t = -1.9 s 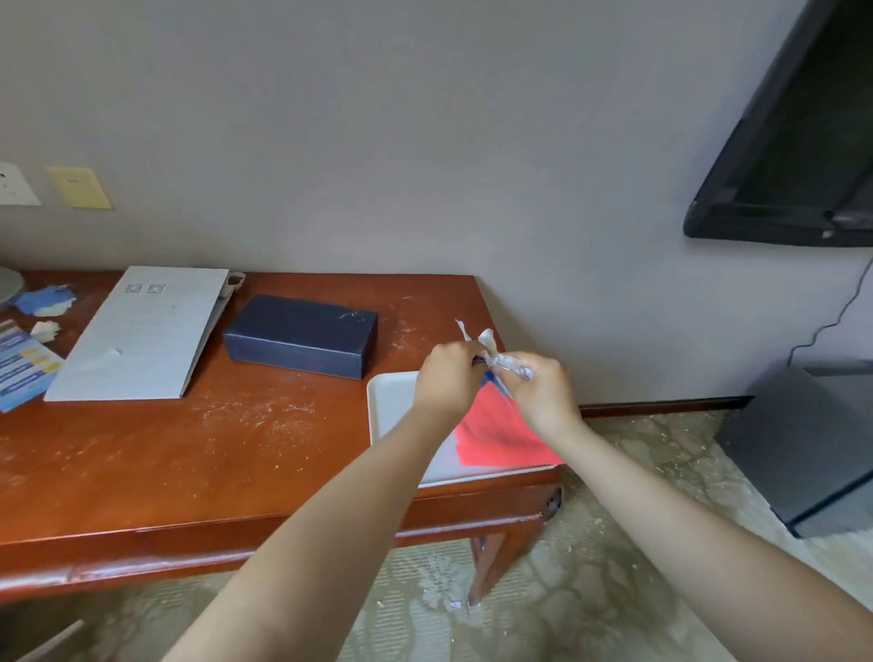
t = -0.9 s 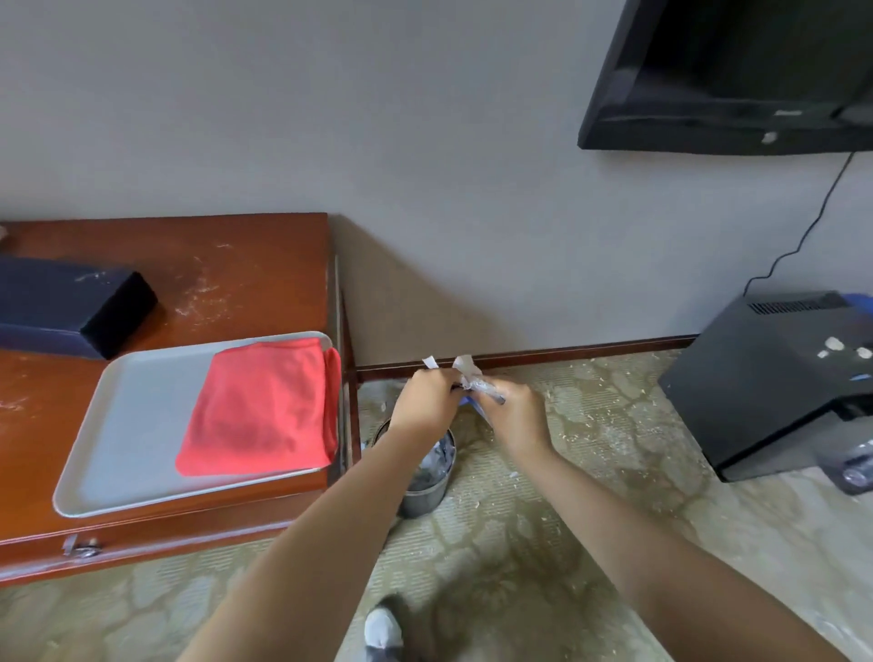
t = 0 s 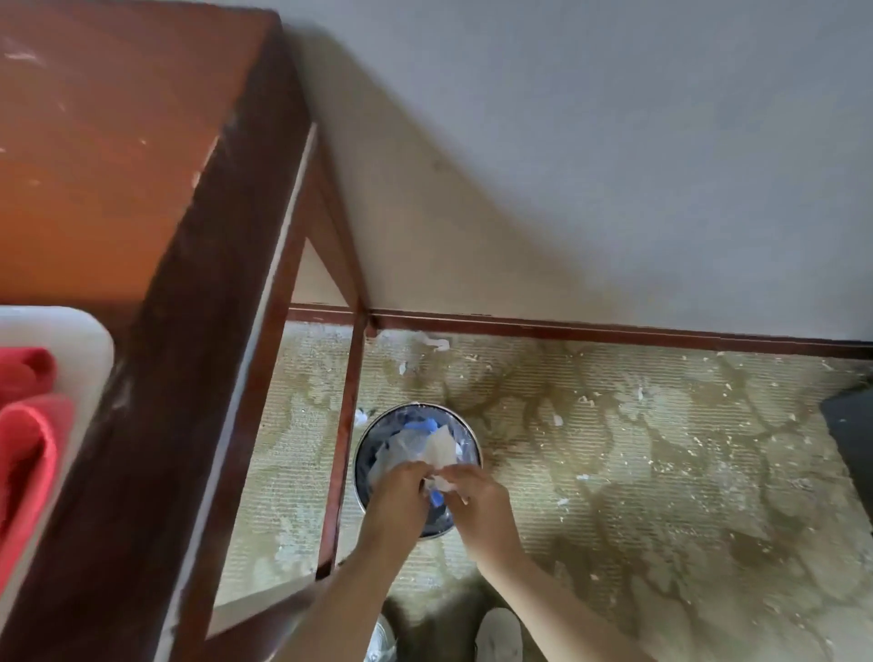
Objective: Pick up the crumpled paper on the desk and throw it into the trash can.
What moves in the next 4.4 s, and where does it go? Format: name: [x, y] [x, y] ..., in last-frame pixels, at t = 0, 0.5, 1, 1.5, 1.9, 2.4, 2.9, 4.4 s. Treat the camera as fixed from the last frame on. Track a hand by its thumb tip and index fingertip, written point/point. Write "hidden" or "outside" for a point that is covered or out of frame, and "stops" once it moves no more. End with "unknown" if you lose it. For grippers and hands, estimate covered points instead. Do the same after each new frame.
crumpled white and blue wrappers: [438, 478] [412, 441] [422, 443] [411, 460] [411, 460] [411, 460] hidden hidden
left hand: [420, 486]/[439, 470] [402, 454]/[412, 446] [408, 456]/[403, 439] [386, 430]/[386, 392] [379, 343]/[371, 288] [150, 194]/[135, 119] outside unknown
right hand: [449, 493]/[429, 480] [408, 452]/[403, 443] [415, 469]/[416, 455] [419, 444]/[411, 402] [409, 343]/[403, 292] [184, 176]/[185, 107] outside unknown

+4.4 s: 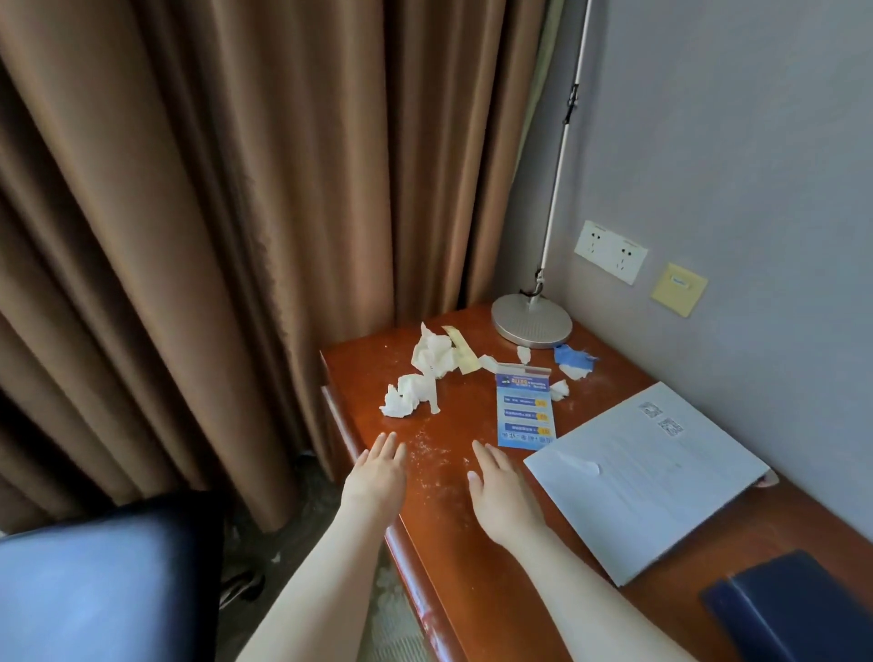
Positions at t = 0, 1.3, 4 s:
left hand: [400, 465]/[404, 427] [426, 387]/[446, 352] unknown
right hand: [463, 468]/[473, 432] [433, 366]/[445, 351] unknown

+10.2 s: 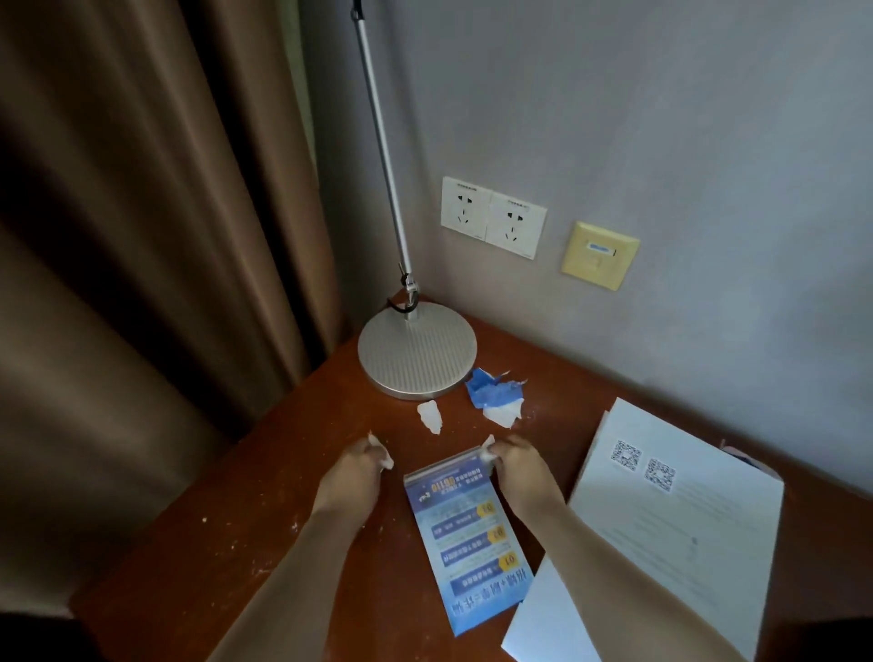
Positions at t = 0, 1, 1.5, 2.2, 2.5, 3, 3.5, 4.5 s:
blue and white paper scraps: [495, 397] [480, 401] [538, 433] [695, 552] [754, 550] [778, 475] [753, 492] [743, 477]
left hand: [370, 457]/[386, 445] [458, 415]/[476, 395] [523, 437]/[538, 421] [685, 564]/[697, 550] [747, 549]/[750, 529] [795, 486]/[790, 463] [759, 492]/[755, 469] [758, 484]/[756, 460]
right hand: [495, 459]/[483, 453] [485, 416]/[476, 417] [559, 439]/[542, 411] [723, 587]/[708, 538] [774, 573]/[768, 525] [788, 497]/[788, 455] [761, 490]/[741, 481] [754, 487]/[744, 492]

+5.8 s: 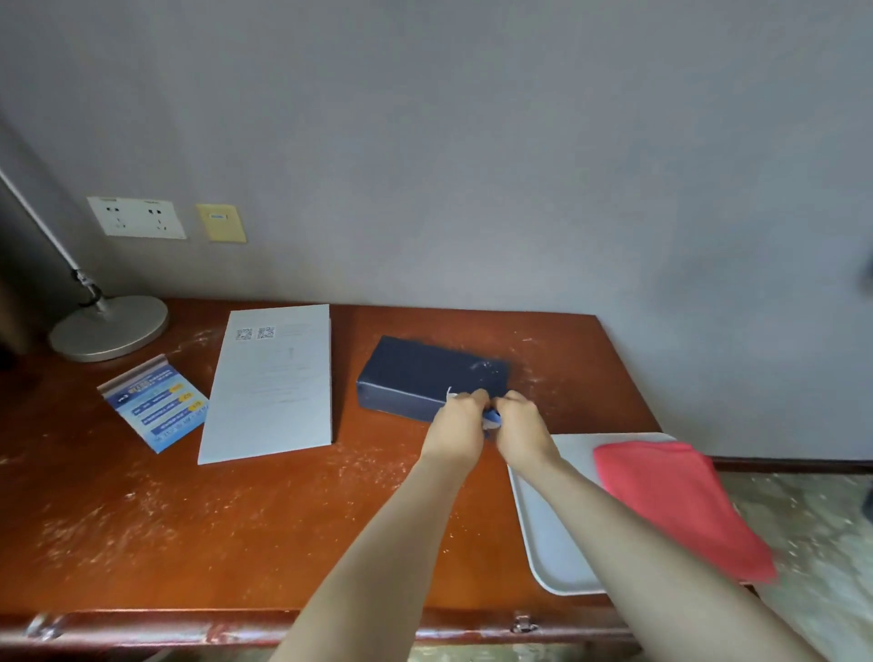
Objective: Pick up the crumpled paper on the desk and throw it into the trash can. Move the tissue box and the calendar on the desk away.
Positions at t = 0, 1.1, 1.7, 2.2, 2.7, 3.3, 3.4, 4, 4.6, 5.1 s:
blue and white paper scraps: [490, 416] [831, 519] [766, 476] [690, 520] [630, 564] [675, 544] [675, 544] [675, 544] hidden hidden
left hand: [467, 418]/[483, 409] [802, 523]/[811, 510] [749, 482]/[748, 473] [682, 521]/[674, 517] [628, 572]/[620, 559] [655, 529]/[643, 498] [659, 502]/[649, 472] [667, 371]/[654, 341] [541, 483]/[515, 430] [401, 497]/[386, 443]
right hand: [493, 417]/[488, 422] [823, 521]/[809, 520] [760, 479]/[757, 485] [690, 522]/[683, 527] [630, 567]/[622, 560] [687, 535]/[664, 497] [698, 507]/[673, 473] [723, 352]/[705, 320] [607, 411]/[579, 370] [537, 412]/[519, 384]

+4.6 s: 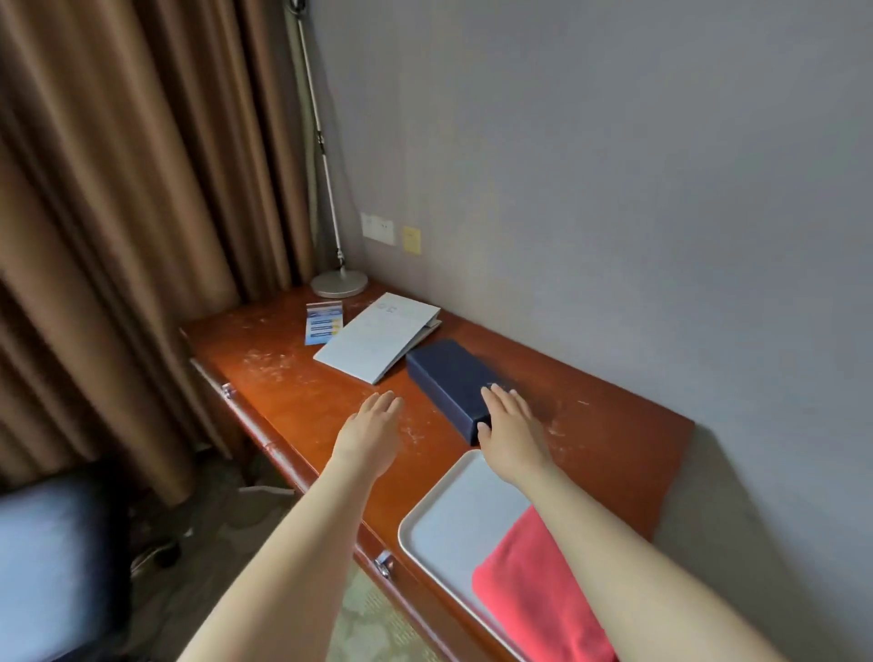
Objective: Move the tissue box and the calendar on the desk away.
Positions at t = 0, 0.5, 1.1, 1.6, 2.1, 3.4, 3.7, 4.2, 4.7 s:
dark navy tissue box: [457, 385] [457, 385] [465, 397] [468, 402] [476, 370] [446, 358] [448, 348] [445, 332] [431, 320]
left hand: [393, 423]/[402, 383] [340, 397]/[355, 367] [406, 354]/[404, 353] [429, 359]/[419, 367] [438, 312]/[438, 321] [396, 351]/[410, 329] [403, 333]/[413, 310] [401, 317]/[415, 292] [388, 308]/[402, 283]
right hand: [481, 415]/[486, 378] [476, 417]/[485, 395] [465, 416]/[479, 440] [469, 423]/[481, 433] [470, 422]/[474, 420] [418, 342]/[444, 306] [443, 346]/[477, 318] [439, 335]/[475, 309] [426, 324]/[459, 298]

